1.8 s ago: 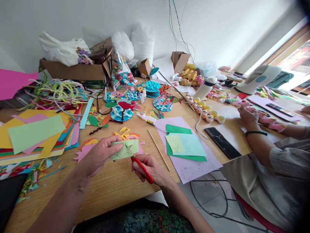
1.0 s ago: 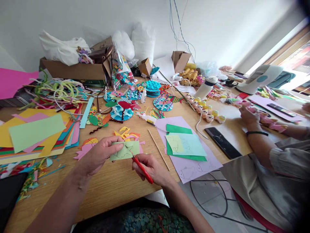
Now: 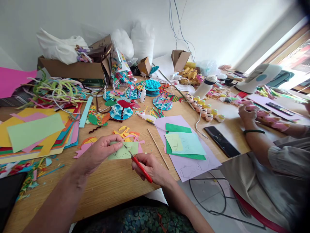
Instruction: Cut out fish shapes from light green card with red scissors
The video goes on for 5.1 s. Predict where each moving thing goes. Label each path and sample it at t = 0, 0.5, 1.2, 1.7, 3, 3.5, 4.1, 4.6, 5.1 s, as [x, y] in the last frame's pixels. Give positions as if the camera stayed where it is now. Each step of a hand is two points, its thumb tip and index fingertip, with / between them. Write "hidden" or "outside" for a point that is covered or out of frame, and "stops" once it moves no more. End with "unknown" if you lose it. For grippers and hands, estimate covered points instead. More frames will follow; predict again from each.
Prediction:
red scissors: [139, 164] [139, 167] [139, 167] [140, 168] [141, 169] [140, 169] [139, 170] [127, 179] [125, 163]
light green card with fish outline being cut out: [124, 150] [126, 150] [126, 151] [127, 152] [128, 154] [128, 154] [127, 156] [113, 170] [90, 164]
left hand: [124, 143]/[122, 148] [129, 144]/[125, 149] [127, 145]/[125, 149] [129, 145]/[125, 151] [131, 146]/[125, 153] [130, 146]/[125, 153] [129, 148]/[126, 155] [116, 161]/[109, 170] [91, 159]/[88, 164]
right hand: [129, 163]/[138, 172] [130, 161]/[132, 170] [128, 162]/[135, 171] [131, 160]/[129, 171] [129, 160]/[132, 171] [129, 161]/[133, 171] [128, 162]/[131, 173] [115, 174]/[124, 185] [115, 159]/[121, 169]

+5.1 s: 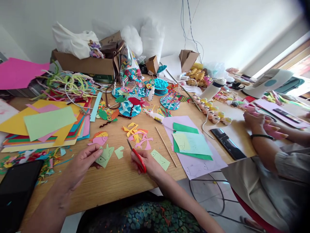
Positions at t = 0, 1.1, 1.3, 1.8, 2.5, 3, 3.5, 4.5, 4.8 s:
red scissors: [137, 157] [132, 138] [142, 131] [147, 128] [143, 152] stops
light green card with fish outline being cut out: [105, 156] [120, 146] [127, 134] [126, 133] [116, 131] [118, 130] [119, 130] [119, 132] [119, 133]
left hand: [107, 151]/[103, 156] [124, 144]/[123, 142] [125, 134]/[124, 127] [131, 133]/[128, 129] [126, 130]/[122, 129] [129, 129]/[126, 129] [130, 130]/[128, 130] [130, 133]/[128, 135] [130, 134]/[128, 137]
right hand: [128, 153]/[132, 163] [126, 145]/[130, 141] [131, 137]/[136, 133] [135, 132]/[139, 129] [137, 148]/[142, 156] [133, 146]/[140, 158] [133, 147]/[138, 157] [134, 150]/[141, 160] [135, 152]/[140, 161]

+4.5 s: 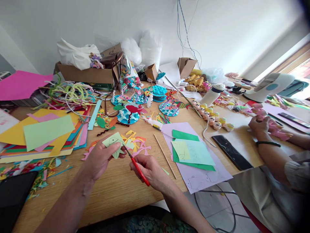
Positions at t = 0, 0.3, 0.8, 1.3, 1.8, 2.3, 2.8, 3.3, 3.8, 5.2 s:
red scissors: [136, 164] [136, 165] [137, 167] [137, 167] [137, 168] [138, 168] [140, 169] [141, 168] [143, 170] [143, 172]
light green card with fish outline being cut out: [113, 143] [113, 144] [115, 145] [116, 145] [116, 145] [117, 147] [118, 153] [123, 153] [127, 154] [132, 156]
left hand: [124, 144]/[123, 146] [125, 145]/[123, 147] [126, 145]/[125, 149] [126, 147]/[125, 148] [126, 146]/[125, 147] [126, 147]/[125, 147] [124, 148]/[122, 147] [128, 147]/[122, 148] [131, 147]/[128, 150] [135, 149]/[131, 153]
right hand: [128, 162]/[136, 172] [129, 163]/[135, 173] [129, 164]/[137, 174] [130, 164]/[137, 173] [130, 165]/[137, 174] [132, 165]/[141, 175] [132, 166]/[141, 175] [132, 164]/[135, 171] [133, 163]/[135, 173] [132, 161]/[133, 173]

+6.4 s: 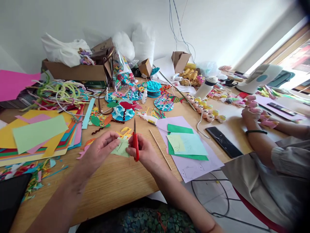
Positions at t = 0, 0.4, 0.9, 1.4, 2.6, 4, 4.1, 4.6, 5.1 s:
red scissors: [136, 142] [133, 143] [132, 162] [133, 161] [134, 162] [135, 163] stops
light green card with fish outline being cut out: [122, 147] [117, 141] [109, 140] [114, 142] [115, 144] stops
left hand: [121, 141]/[121, 143] [125, 143]/[121, 139] [119, 139]/[116, 138] [124, 141]/[121, 137] [123, 142]/[122, 140] [122, 143]/[122, 146] [122, 143]/[122, 146] [122, 144]/[121, 146] [121, 145]/[120, 148]
right hand: [122, 151]/[130, 144] [120, 146]/[126, 142] [123, 155]/[128, 165] [124, 156]/[129, 165] [127, 159]/[130, 167] [126, 162]/[134, 169] stops

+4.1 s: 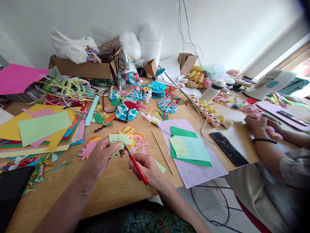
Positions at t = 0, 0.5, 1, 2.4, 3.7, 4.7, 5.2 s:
left hand: [125, 143]/[124, 146] [125, 144]/[124, 145] [124, 145]/[122, 148] [128, 145]/[128, 147] [128, 145]/[129, 149] [128, 147]/[129, 150] [127, 146]/[127, 152]

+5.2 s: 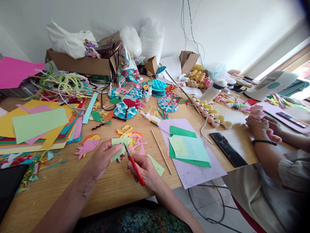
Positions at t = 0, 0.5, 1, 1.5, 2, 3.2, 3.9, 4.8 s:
red scissors: [135, 166] [134, 166] [134, 166] [134, 166] [134, 166] [133, 168] [129, 166] [133, 138]
light green card with fish outline being cut out: [119, 148] [119, 150] [118, 151] [118, 151] [117, 152] [116, 155] [108, 159] [112, 142]
left hand: [125, 145]/[125, 151] [126, 148]/[125, 154] [125, 148]/[123, 155] [125, 147]/[123, 154] [125, 148]/[125, 154] [126, 152]/[122, 158] [117, 156]/[111, 163] [117, 144]/[116, 150]
right hand: [126, 163]/[133, 171] [126, 163]/[134, 172] [126, 164]/[134, 172] [126, 163]/[134, 172] [126, 163]/[135, 172] [126, 165]/[134, 173] [119, 162]/[126, 169] [121, 141]/[127, 138]

